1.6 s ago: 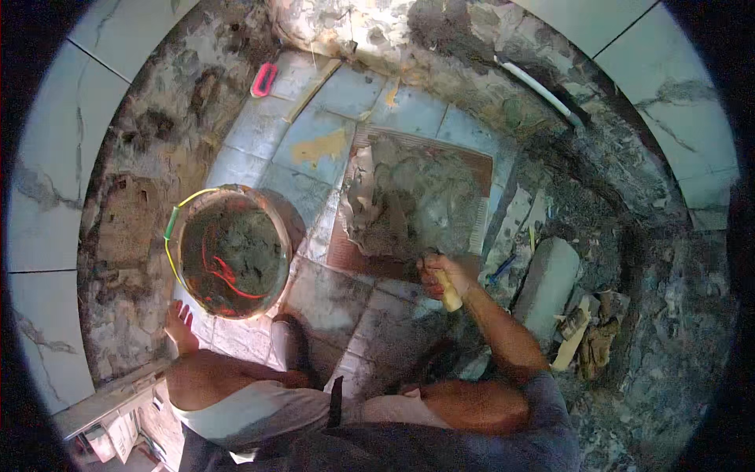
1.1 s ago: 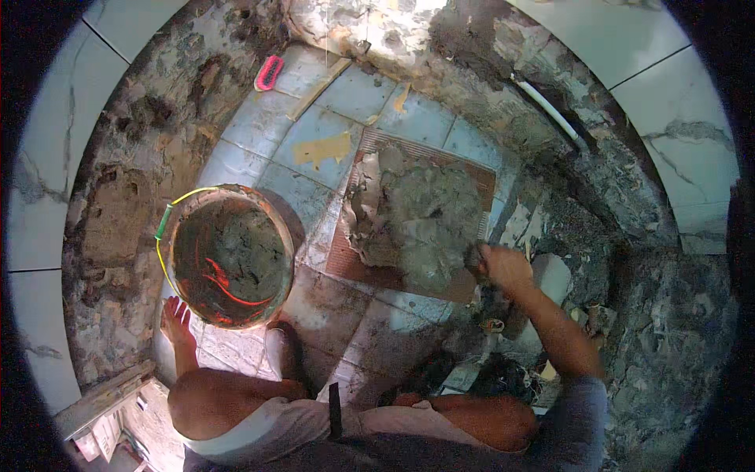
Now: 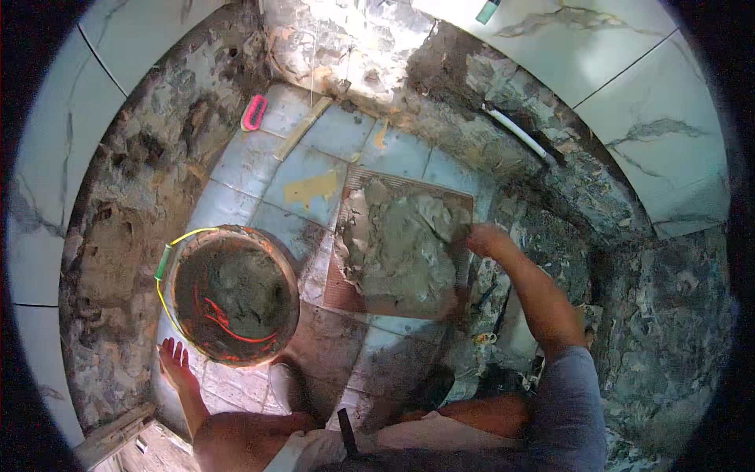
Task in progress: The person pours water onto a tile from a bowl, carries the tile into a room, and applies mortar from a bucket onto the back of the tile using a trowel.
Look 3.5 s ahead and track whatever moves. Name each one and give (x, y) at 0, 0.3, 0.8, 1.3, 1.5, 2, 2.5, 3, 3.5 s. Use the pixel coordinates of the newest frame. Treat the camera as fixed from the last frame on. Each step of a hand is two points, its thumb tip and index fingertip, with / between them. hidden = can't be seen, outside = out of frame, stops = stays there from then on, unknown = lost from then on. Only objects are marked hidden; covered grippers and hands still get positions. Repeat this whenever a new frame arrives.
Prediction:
trowel with wooden handle: (452, 229) (469, 225) (437, 261) (431, 298) (447, 286) (432, 300) (422, 330) (418, 310) (449, 285)
right hand: (476, 240)/(478, 238) (476, 232)/(482, 239) (443, 266)/(454, 272) (454, 308)/(451, 304) (462, 286)/(462, 288) (447, 309)/(447, 305) (430, 342)/(442, 335) (427, 317)/(424, 321) (456, 292)/(456, 295)

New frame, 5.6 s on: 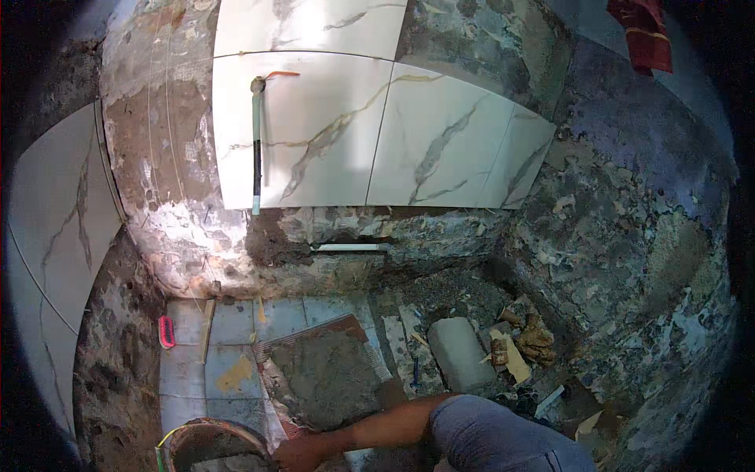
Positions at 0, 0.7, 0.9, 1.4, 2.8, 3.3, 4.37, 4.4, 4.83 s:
trowel with wooden handle: hidden (369, 388) (379, 351) (339, 348) (320, 393) (336, 362) (379, 375) (374, 372) (347, 330)
left hand: (174, 469)/(178, 462) outside outside outside outside outside outside outside outside
right hand: (290, 471)/(281, 467) (392, 395)/(393, 380) (395, 365)/(399, 352) (363, 357)/(358, 353) (357, 403)/(337, 388) (363, 375)/(353, 362) (394, 378)/(392, 370) (390, 375)/(389, 366) (360, 337)/(365, 326)

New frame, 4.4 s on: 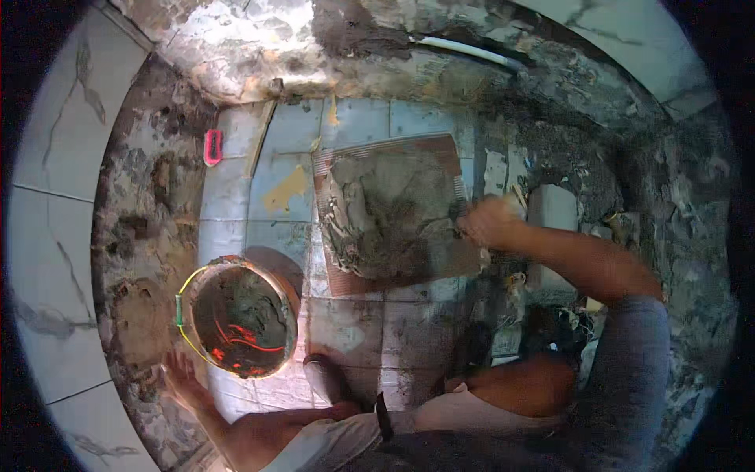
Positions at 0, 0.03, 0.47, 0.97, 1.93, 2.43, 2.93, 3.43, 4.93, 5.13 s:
trowel with wooden handle: (454, 229) (449, 223) (430, 157) (416, 129) (450, 250) (453, 279) (473, 272) (465, 210) (482, 234) (492, 253)
left hand: (164, 366)/(166, 353) (165, 366)/(167, 353) (171, 377)/(176, 361) (173, 382)/(175, 366) (171, 375)/(175, 358) (170, 374)/(174, 357) (166, 375)/(171, 356) (169, 373)/(173, 356) (166, 385)/(171, 367) (168, 374)/(175, 357)
right hand: (471, 241)/(472, 227) (468, 235)/(470, 221) (444, 171)/(455, 157) (432, 130)/(442, 117) (478, 259)/(473, 255) (469, 293)/(465, 289) (492, 285)/(501, 274) (485, 206)/(494, 201) (495, 235)/(494, 231) (520, 271)/(506, 255)

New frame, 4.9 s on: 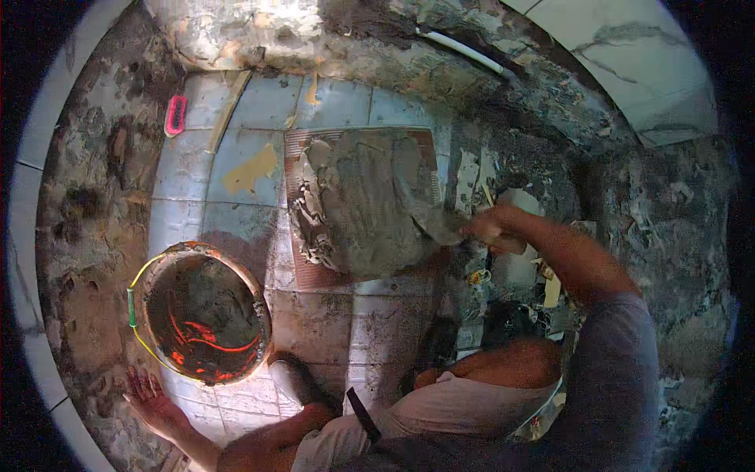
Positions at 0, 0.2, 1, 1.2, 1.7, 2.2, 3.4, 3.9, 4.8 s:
trowel with wooden handle: (455, 229) (464, 248) (429, 228) (374, 175) (382, 252) (379, 284) (368, 153) (355, 125) (403, 162)
left hand: (125, 396)/(126, 373) (125, 383)/(129, 360) (130, 382)/(131, 358) (135, 385)/(135, 362) (133, 374)/(136, 352) (130, 383)/(132, 360) (132, 391)/(133, 370) (135, 390)/(133, 368) (132, 399)/(131, 376)
right hand: (470, 231)/(466, 226) (492, 267)/(478, 251) (443, 224)/(457, 238) (384, 175)/(396, 190) (396, 262)/(399, 265) (403, 300)/(392, 292) (392, 150)/(394, 144) (372, 118)/(376, 113) (421, 172)/(420, 165)

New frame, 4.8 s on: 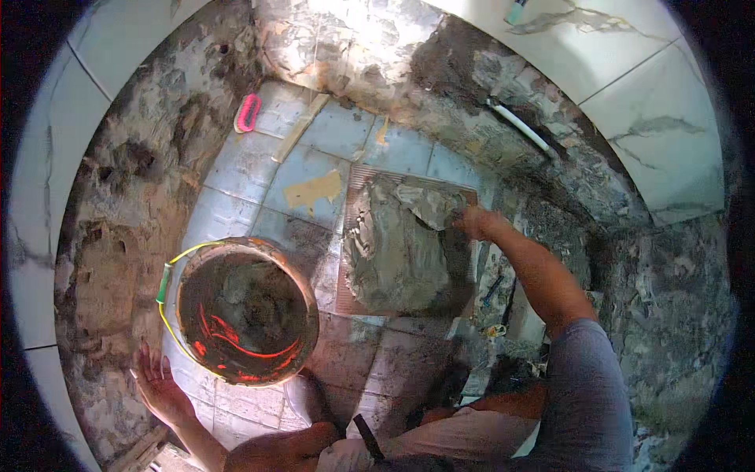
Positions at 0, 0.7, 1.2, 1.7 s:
trowel with wooden handle: (447, 217) (475, 220) (480, 233) (443, 240)
right hand: (462, 230)/(461, 223) (501, 233)/(499, 230) (502, 241)/(500, 239) (445, 240)/(453, 256)

